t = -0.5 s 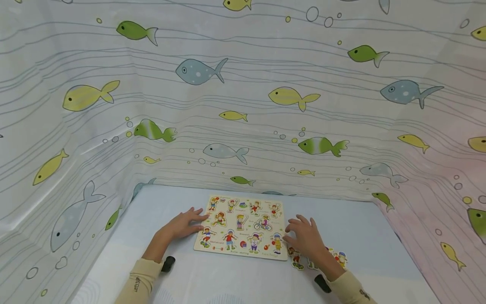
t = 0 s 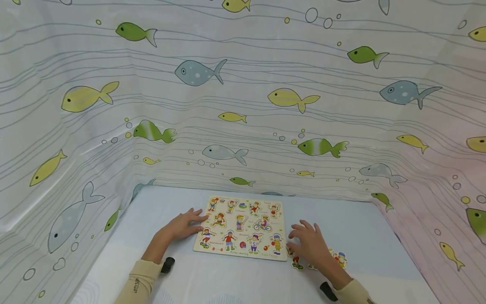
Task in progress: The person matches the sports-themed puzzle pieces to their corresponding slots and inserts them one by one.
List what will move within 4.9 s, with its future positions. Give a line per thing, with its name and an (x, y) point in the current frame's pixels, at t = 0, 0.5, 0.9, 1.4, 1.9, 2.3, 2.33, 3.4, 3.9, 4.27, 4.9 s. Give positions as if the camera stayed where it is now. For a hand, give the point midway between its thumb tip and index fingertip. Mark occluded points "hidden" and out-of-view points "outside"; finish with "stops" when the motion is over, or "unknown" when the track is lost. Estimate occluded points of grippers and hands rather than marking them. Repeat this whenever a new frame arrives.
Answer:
skateboarder puzzle piece: (295, 258) (295, 258) (295, 258) (295, 258) (295, 258) (294, 254) (294, 253) (277, 246) (258, 244) (246, 243) (229, 241)
right hand: (284, 245) (286, 252) (288, 258) (289, 259) (289, 259) (289, 254) (289, 253) (271, 245) (254, 243) (240, 242) (223, 241)

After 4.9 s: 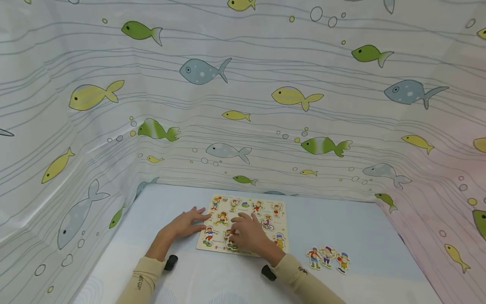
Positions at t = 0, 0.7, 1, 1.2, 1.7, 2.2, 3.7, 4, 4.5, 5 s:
skateboarder puzzle piece: (232, 240) (214, 238) (210, 238) stops
right hand: (226, 239) (210, 237) (207, 237) stops

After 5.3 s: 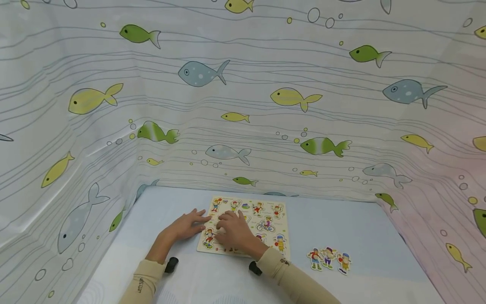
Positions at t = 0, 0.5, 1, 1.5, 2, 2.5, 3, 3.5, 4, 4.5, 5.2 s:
right hand: (211, 235) (226, 231) (242, 231) (259, 234) (277, 235) (293, 238) (302, 243) (307, 249) (311, 257) stops

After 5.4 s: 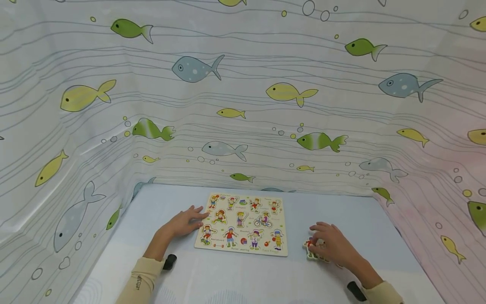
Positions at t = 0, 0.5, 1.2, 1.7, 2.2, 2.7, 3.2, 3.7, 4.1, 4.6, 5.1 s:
red-shirted roller skater puzzle piece: (311, 247) (308, 242) (293, 233) (278, 230) (267, 228) (258, 228) (247, 230) (241, 231) (235, 234) (230, 237) (230, 238)
right hand: (308, 250) (304, 245) (287, 237) (274, 233) (262, 232) (253, 233) (242, 233) (235, 234) (229, 236) (225, 240) (225, 240)

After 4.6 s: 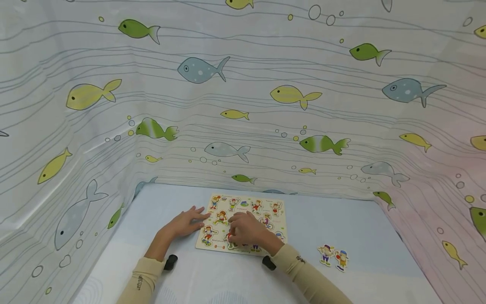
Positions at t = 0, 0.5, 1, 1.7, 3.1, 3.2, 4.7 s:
right hand: (226, 241) (226, 241) (226, 240) (233, 237) (257, 237) (259, 237) (289, 242)

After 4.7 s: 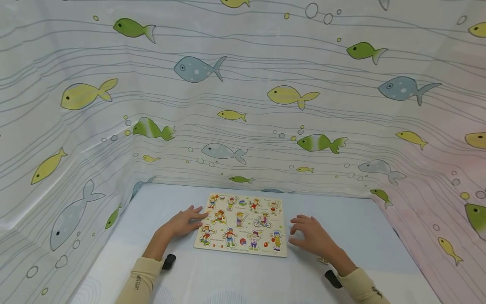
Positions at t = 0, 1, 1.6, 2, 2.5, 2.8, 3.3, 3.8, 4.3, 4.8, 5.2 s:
purple-capped soccer player puzzle piece: (323, 259) (323, 259) (323, 259) (323, 259) (324, 252) (323, 251) (316, 246) (307, 240) (297, 239) (288, 238) (281, 238)
right hand: (287, 241) (305, 247) (318, 249) (321, 252) (322, 254) (321, 255) (314, 248) (304, 243) (294, 243) (285, 241) (278, 239)

